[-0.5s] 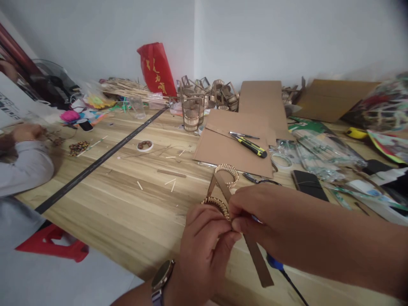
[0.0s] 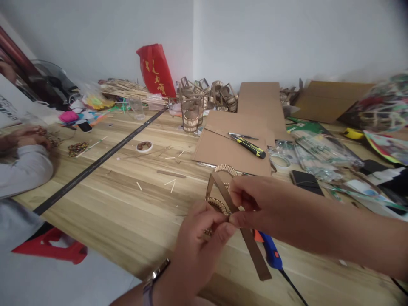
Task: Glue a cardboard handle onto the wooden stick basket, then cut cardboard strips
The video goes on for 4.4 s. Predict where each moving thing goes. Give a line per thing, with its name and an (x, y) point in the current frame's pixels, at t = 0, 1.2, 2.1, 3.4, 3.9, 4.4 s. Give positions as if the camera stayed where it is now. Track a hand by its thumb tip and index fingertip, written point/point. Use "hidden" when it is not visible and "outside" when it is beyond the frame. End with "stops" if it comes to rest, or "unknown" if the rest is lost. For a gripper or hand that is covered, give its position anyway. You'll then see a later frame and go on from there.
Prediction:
brown cardboard handle strip: (234, 212) (231, 213) (236, 205) (281, 216) (285, 232) (280, 228)
left hand: (232, 223)/(231, 236) (234, 210)/(227, 232) (247, 245)/(236, 243) (280, 234)/(257, 233) (279, 242)/(266, 241) (275, 245)/(260, 248)
right hand: (235, 215)/(244, 209) (224, 228)/(246, 240) (253, 222)/(257, 224) (268, 246)/(262, 241) (273, 246)/(271, 250) (271, 249)/(269, 248)

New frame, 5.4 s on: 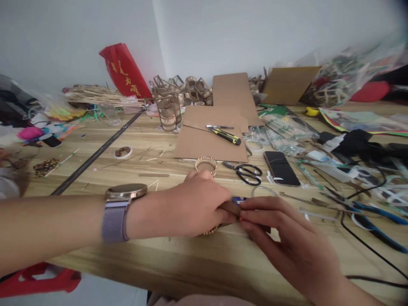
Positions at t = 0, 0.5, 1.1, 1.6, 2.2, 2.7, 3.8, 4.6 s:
brown cardboard handle strip: (231, 207) (231, 206) (209, 201) (211, 198) (211, 195) (214, 199) (216, 205) (221, 198)
left hand: (233, 216)/(217, 222) (235, 213)/(227, 212) (194, 174)/(195, 178) (207, 198)/(207, 196) (230, 195)/(212, 203) (221, 204)/(218, 207) (221, 209)/(225, 214) (226, 203)/(213, 227)
right hand: (246, 221)/(240, 220) (254, 218)/(236, 214) (240, 212)/(232, 212) (229, 199)/(227, 193) (224, 204)/(224, 185) (218, 204)/(219, 201) (223, 208)/(224, 208) (220, 209)/(220, 207)

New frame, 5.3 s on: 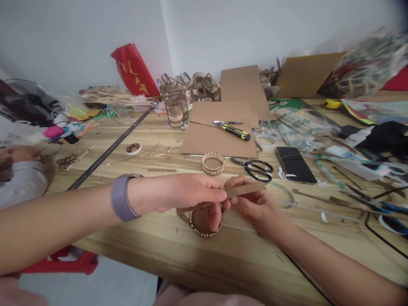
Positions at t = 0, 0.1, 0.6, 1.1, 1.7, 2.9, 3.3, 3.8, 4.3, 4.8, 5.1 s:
brown cardboard handle strip: (228, 193) (227, 190) (225, 186) (208, 192) (208, 195) (217, 191) (227, 190) (228, 190) (225, 191) (223, 185) (221, 180)
blue hot glue gun: (252, 210) (252, 210) (252, 210) (252, 210) (252, 210) (252, 210) (252, 210) (256, 211) (279, 206) (306, 209) (306, 214)
left hand: (229, 195)/(227, 211) (226, 193)/(223, 206) (228, 190)/(220, 203) (227, 194)/(220, 207) (225, 192)/(215, 205) (222, 192)/(210, 208) (224, 195)/(212, 207) (225, 197)/(214, 207) (221, 191)/(211, 207) (224, 196)/(212, 202) (222, 195)/(218, 187)
right hand: (227, 199)/(228, 194) (229, 199)/(226, 192) (242, 163)/(236, 175) (217, 194)/(229, 198) (217, 201)/(229, 195) (214, 197)/(228, 200) (273, 165)/(269, 185) (253, 215)/(254, 213) (269, 219)/(276, 221) (297, 214)/(292, 227) (287, 221)/(282, 233)

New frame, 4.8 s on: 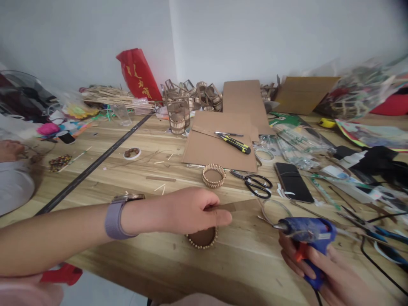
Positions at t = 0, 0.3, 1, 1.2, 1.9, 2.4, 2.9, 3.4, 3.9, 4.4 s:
blue hot glue gun: (309, 236) (311, 243) (312, 229) (303, 224) (298, 220) (298, 218) (302, 219) (311, 219) (323, 223) (304, 225)
left hand: (230, 221)/(217, 225) (228, 219)/(223, 209) (222, 217)/(214, 216) stops
right hand: (301, 241)/(295, 254) (291, 249)/(284, 259) (280, 230)/(282, 232) (273, 234)/(273, 232) (266, 231)/(268, 229) (266, 226)/(263, 221) (272, 228)/(271, 227) (280, 227)/(275, 222) (285, 222)/(284, 228) (273, 229)/(265, 222)

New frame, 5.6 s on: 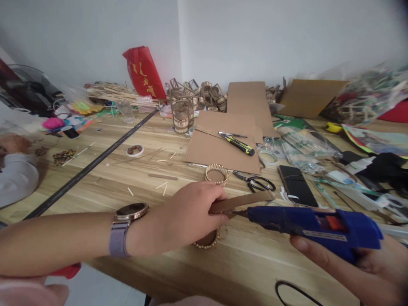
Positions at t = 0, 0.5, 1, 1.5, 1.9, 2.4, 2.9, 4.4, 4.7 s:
blue hot glue gun: (325, 229) (322, 225) (319, 222) (316, 221) (323, 222) (320, 223) (321, 225) (281, 225) hidden
right hand: (287, 227)/(285, 237) (292, 231)/(289, 234) (285, 228)/(283, 231) (282, 228)/(275, 225) (290, 229)/(286, 230) (287, 230)/(284, 231) (286, 230)/(285, 231) (287, 235)/(275, 238) unknown

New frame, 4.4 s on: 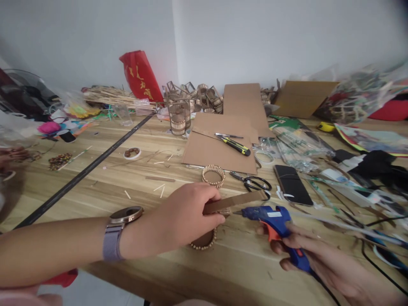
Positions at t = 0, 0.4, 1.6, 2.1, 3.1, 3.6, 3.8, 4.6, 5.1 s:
brown cardboard handle strip: (223, 203) (223, 203) (228, 206) (228, 208) (229, 211) (208, 211) (217, 210) (228, 210) (224, 206)
blue hot glue gun: (275, 224) hidden hidden hidden (253, 228) stops
left hand: (219, 217)/(211, 216) (220, 216)/(211, 216) (211, 213)/(220, 214) (211, 212)/(221, 216) (219, 211)/(221, 221) (214, 180)/(215, 183) (226, 216)/(216, 208) (226, 212)/(218, 216) (227, 213)/(217, 218)

